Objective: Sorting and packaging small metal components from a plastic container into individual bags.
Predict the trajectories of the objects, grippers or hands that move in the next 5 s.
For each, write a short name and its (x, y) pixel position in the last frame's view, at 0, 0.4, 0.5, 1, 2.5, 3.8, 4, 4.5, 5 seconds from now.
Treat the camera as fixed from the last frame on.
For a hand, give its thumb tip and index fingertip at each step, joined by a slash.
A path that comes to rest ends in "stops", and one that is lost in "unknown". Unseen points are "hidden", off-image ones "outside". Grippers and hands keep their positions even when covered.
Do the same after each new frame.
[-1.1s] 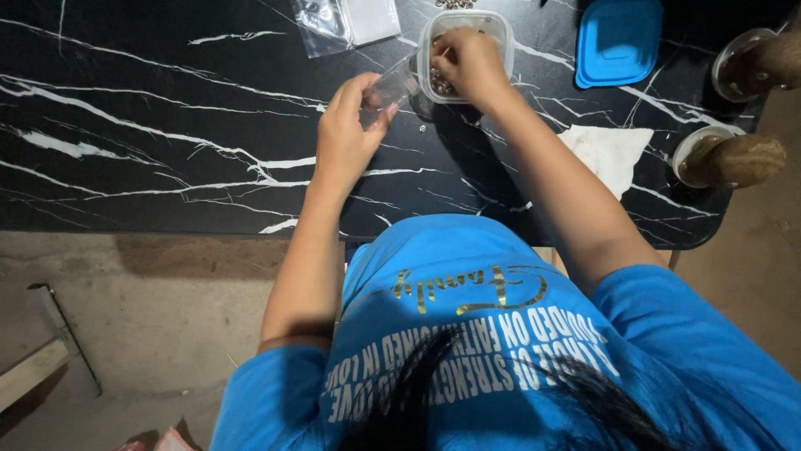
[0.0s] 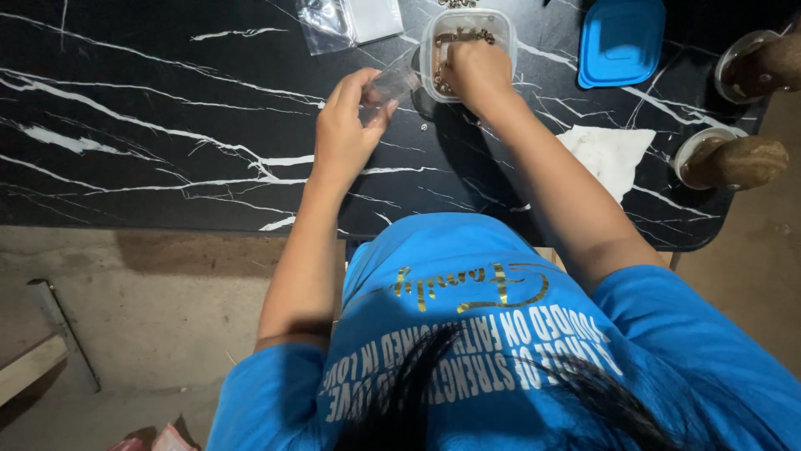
right hand: (446, 71)/(457, 65) (477, 30)/(475, 31) (469, 31)/(469, 35) (449, 55)/(454, 51) (473, 23)/(471, 35) (481, 30)/(468, 42) (448, 69)/(447, 63) (470, 34)/(473, 37) (441, 87)/(440, 76)

